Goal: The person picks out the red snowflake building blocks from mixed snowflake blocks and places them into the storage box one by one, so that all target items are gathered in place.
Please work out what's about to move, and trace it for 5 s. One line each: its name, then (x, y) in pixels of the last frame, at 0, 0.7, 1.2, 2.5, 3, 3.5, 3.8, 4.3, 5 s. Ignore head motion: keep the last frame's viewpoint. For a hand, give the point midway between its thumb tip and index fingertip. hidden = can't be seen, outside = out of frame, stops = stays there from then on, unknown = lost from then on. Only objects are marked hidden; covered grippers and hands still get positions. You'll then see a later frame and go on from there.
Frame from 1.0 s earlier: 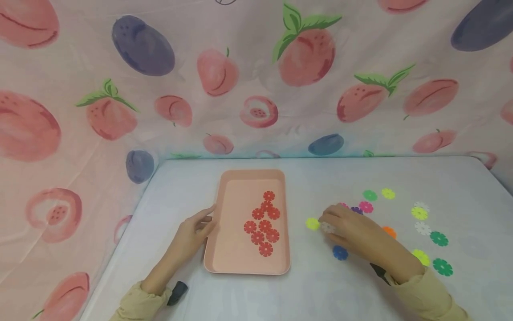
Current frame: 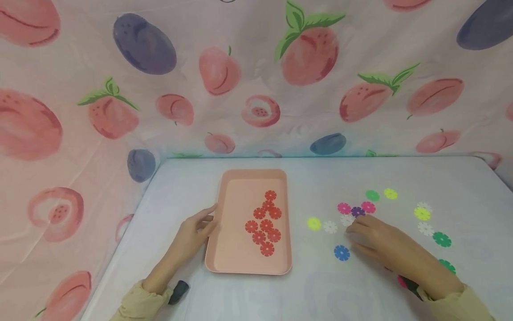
red snowflake block: hidden (389, 260) (389, 260) (389, 260) (389, 256) (390, 254) (381, 251) (361, 246) (342, 238)
right hand: (351, 243) (367, 256) (380, 263) (383, 262) (386, 261) (387, 257) (380, 254) (359, 251) (340, 242)

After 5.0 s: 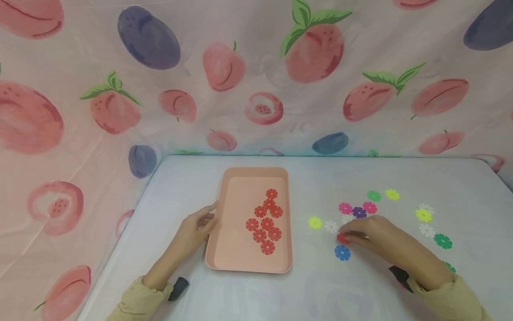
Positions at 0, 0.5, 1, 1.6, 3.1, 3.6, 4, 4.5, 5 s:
red snowflake block: (343, 238) (328, 232) (314, 229) (300, 222) (274, 217) (273, 220) (274, 222) stops
right hand: (341, 242) (327, 236) (314, 232) (300, 226) (274, 219) (272, 222) stops

